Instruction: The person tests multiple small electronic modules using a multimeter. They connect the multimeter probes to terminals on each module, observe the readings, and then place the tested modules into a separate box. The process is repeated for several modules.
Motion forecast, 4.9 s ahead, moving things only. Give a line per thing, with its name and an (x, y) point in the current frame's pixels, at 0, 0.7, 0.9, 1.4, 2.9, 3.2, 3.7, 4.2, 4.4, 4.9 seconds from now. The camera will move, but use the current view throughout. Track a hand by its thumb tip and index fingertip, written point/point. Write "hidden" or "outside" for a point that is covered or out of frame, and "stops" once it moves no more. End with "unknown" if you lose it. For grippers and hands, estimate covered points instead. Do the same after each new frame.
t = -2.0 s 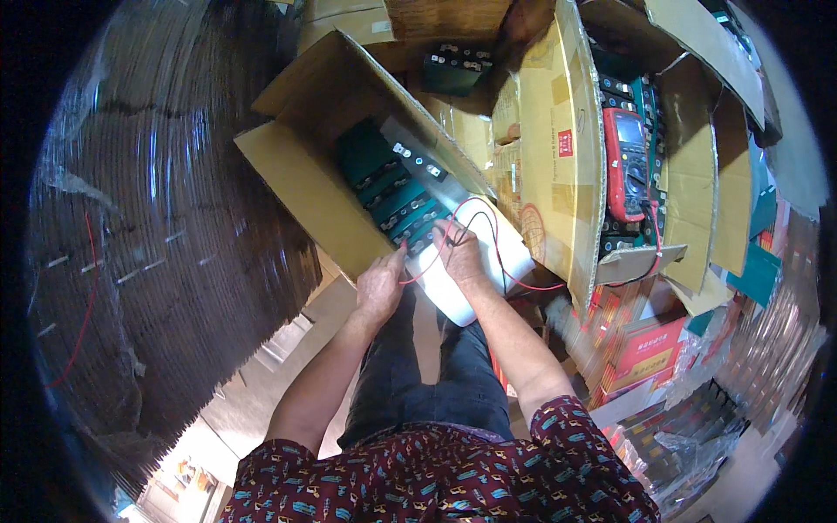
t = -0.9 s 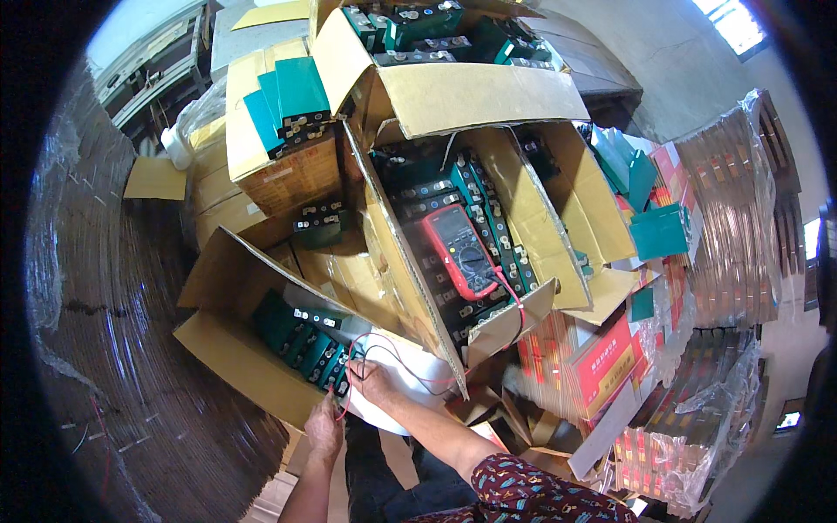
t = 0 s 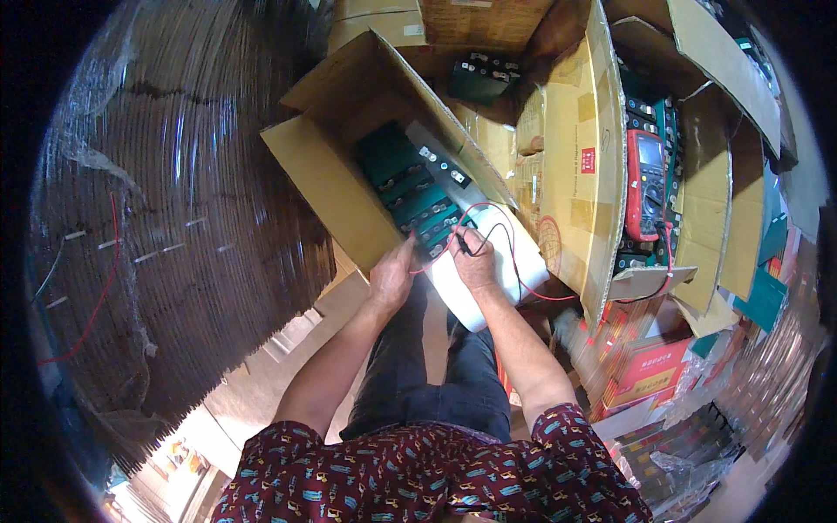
red multimeter probe: (411, 245) (411, 241) (410, 240) (407, 237) (405, 241) (435, 241) (479, 257) (486, 289) (486, 291) (512, 307)
black multimeter probe: (463, 243) (455, 237) (455, 238) (452, 237) (446, 235) (460, 245) (477, 243) (481, 272) (482, 275) (508, 296)
green rectangular battery cell: (408, 194) (408, 194) (408, 194) (408, 194) (408, 194) (408, 194) (408, 194) (410, 182) (401, 175) (410, 188)
left hand: (408, 264)/(410, 235) (411, 261)/(412, 233) (409, 262)/(411, 234) (404, 262)/(407, 232) (405, 260)/(406, 234) (429, 268)/(437, 241) (420, 227)/(442, 208) (421, 217)/(438, 203) (405, 203)/(415, 184) (405, 221)/(400, 205)
right hand: (452, 236)/(454, 229) (443, 231)/(446, 221) (442, 232)/(445, 220) (441, 230)/(444, 218) (440, 231)/(443, 217) (446, 234)/(443, 227) (470, 252)/(475, 247) (476, 288)/(480, 281) (478, 292)/(481, 286) (504, 300)/(505, 293)

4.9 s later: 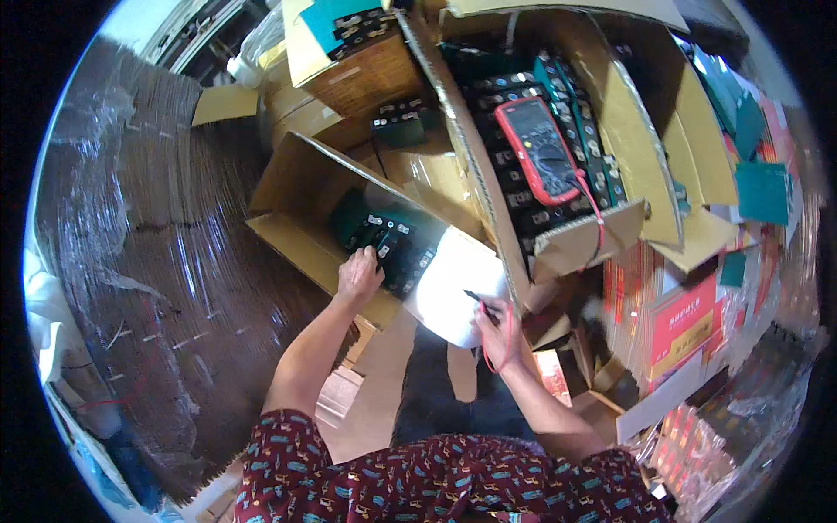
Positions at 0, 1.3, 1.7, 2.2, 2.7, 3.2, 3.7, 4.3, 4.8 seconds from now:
green rectangular battery cell: (373, 242) (499, 472) (519, 521) (529, 505) (522, 479) (519, 502) hidden hidden hidden
left hand: (379, 270)/(369, 259) (483, 456)/(499, 445) (517, 507)/(527, 501) (528, 497)/(535, 494) (515, 472)/(521, 470) (516, 490)/(520, 488) (470, 445)/(472, 434) (383, 404)/(384, 400) (402, 389)/(402, 375)
right hand: (478, 310)/(479, 303) (401, 476)/(395, 473) (411, 493)/(412, 488) (356, 474)/(354, 471) (389, 491)/(386, 486) (381, 498)/(379, 495) (460, 517)/(460, 514) (511, 447)/(512, 440) (529, 277)/(554, 256)

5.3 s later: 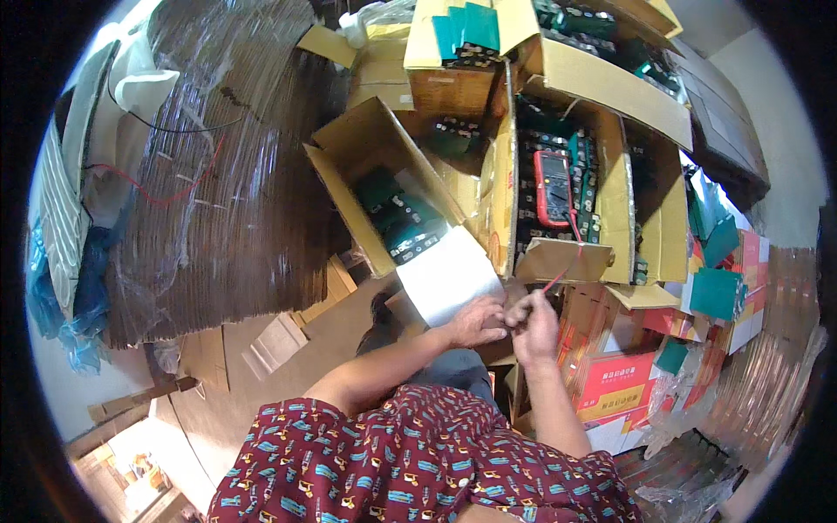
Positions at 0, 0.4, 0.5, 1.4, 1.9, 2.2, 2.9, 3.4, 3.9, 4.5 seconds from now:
red multimeter probe: (504, 318) (442, 340) (443, 345) (382, 282) (423, 232) (414, 226) (434, 207) (434, 208) (439, 207) (442, 211)
black multimeter probe: hidden hidden hidden hidden (426, 236) (418, 229) (437, 211) (437, 211) (442, 210) (447, 216)
green rectangular battery cell: hidden hidden hidden hidden (377, 162) (377, 162) (369, 156) (365, 146) (390, 161) (408, 192)
left hand: (500, 334)/(501, 317) (458, 354)/(448, 353) (455, 358)/(445, 360) (389, 302)/(395, 294) (386, 207)/(386, 183) (388, 216)/(402, 183) (379, 200)/(396, 184) (366, 171)/(369, 154) (386, 172)/(377, 161) (411, 193)/(400, 185)
right hand: (544, 288)/(531, 305) (675, 242)/(667, 246) (676, 235)/(668, 239) (377, 276)/(397, 236) (410, 239)/(413, 250) (397, 228)/(399, 237) (426, 208)/(429, 211) (426, 210)/(429, 210) (431, 209)/(432, 212) (436, 214)/(438, 215)

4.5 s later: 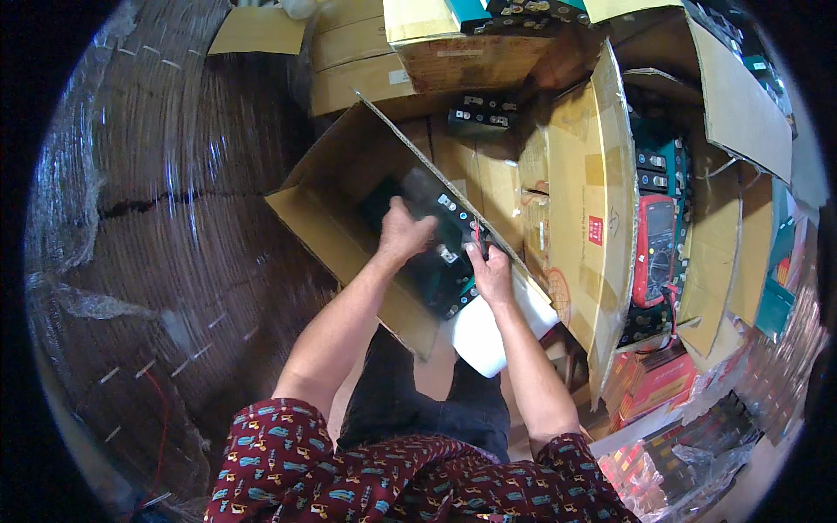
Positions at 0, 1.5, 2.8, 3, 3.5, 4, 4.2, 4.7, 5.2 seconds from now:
red multimeter probe: (476, 238) (406, 271) (432, 270) (427, 271) (422, 270) (425, 270) (422, 271) (461, 300) (461, 319)
black multimeter probe: (483, 243) (471, 280) (459, 243) (454, 245) (441, 241) (443, 240) (442, 237) (471, 293) (475, 315)
left hand: (429, 219)/(410, 207) (423, 251)/(422, 235) (442, 259)/(445, 248) (429, 251)/(441, 252) (429, 251)/(431, 265) (429, 250)/(435, 262) (427, 245)/(441, 251) (419, 270)/(419, 262) (429, 240)/(422, 203)
right hand: (469, 246)/(470, 241) (468, 278)/(469, 252) (444, 235)/(445, 225) (437, 239)/(436, 229) (431, 232)/(432, 223) (433, 233)/(435, 224) (435, 237)/(436, 226) (462, 280)/(460, 272) (462, 298)/(460, 291)

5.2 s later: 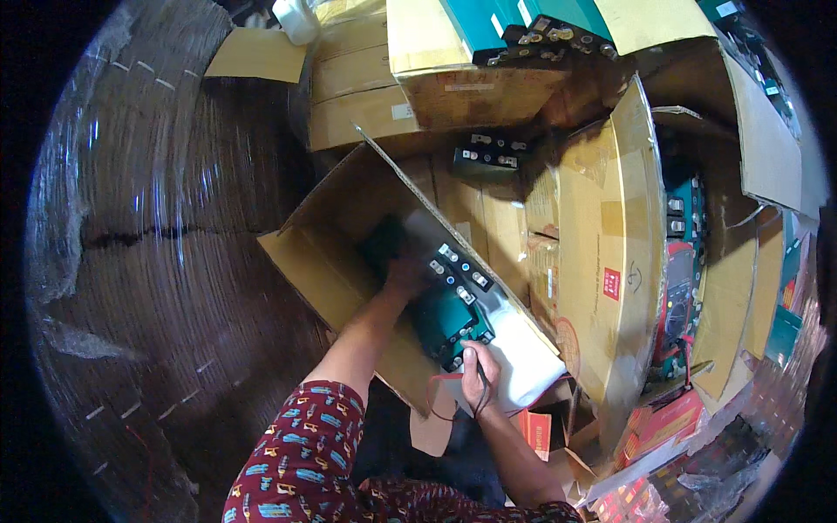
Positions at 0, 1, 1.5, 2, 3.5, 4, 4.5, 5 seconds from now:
red multimeter probe: (464, 370) (457, 327) (482, 337) (447, 328) (383, 291) (386, 296) stops
black multimeter probe: (479, 366) (463, 321) (494, 337) (461, 321) (444, 281) (451, 281) (445, 279) (424, 267)
green rectangular battery cell: (390, 246) (399, 273) (414, 284) (394, 262) (403, 254) stops
left hand: (431, 283)/(424, 245) (380, 273)/(390, 258) (393, 270)/(404, 249) (384, 260)/(369, 223) (397, 280)/(402, 267) (404, 286)/(410, 270) stops
right hand: (466, 349)/(463, 341) (451, 305)/(449, 298) (486, 317)/(481, 309) (454, 309)/(452, 297) (428, 272)/(433, 260) (438, 270)/(442, 258) (429, 267)/(431, 258) (408, 262)/(410, 252)

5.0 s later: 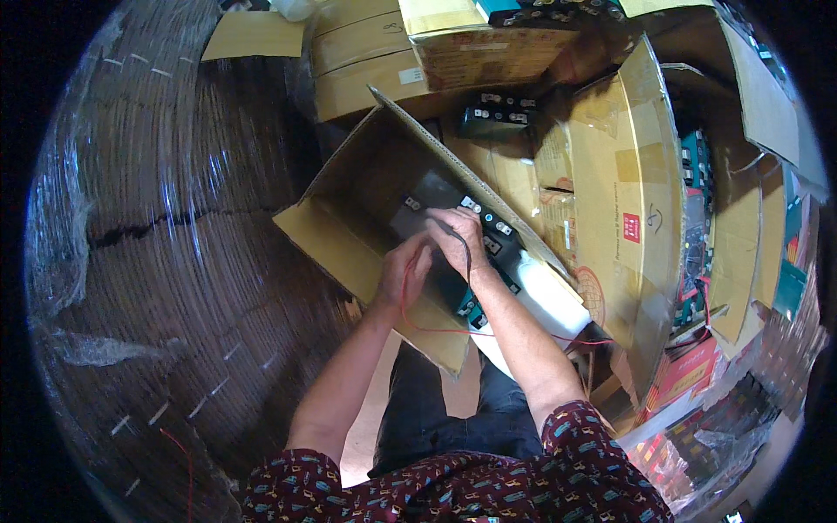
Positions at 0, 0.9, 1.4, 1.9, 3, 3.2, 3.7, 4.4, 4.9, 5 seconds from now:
red multimeter probe: (415, 258) (396, 250) (401, 251) (406, 255) (532, 335) hidden hidden hidden hidden hidden
black multimeter probe: (445, 226) (424, 223) (422, 222) (431, 226) (537, 338) (540, 330) hidden hidden hidden hidden
green rectangular battery cell: (421, 211) (421, 211) (421, 211) (421, 211) (391, 222) (402, 233) (463, 361) (495, 445) (518, 500) (517, 503)
left hand: (427, 250)/(433, 234) (406, 241)/(411, 230) (412, 244)/(417, 233) (416, 247)/(422, 235) (386, 210)/(377, 210) (401, 236)/(395, 230) (434, 389)/(429, 345) (499, 449)/(508, 439) (517, 504)/(520, 499) (517, 505)/(521, 500)
right hand: (428, 222)/(429, 212) (413, 218)/(414, 211) (411, 219)/(411, 214) (416, 221)/(417, 215) (519, 333)/(533, 304) (532, 330)/(541, 314) (561, 361)/(570, 343) (413, 467)/(409, 465) (410, 484)/(412, 480) (407, 487)/(409, 483)

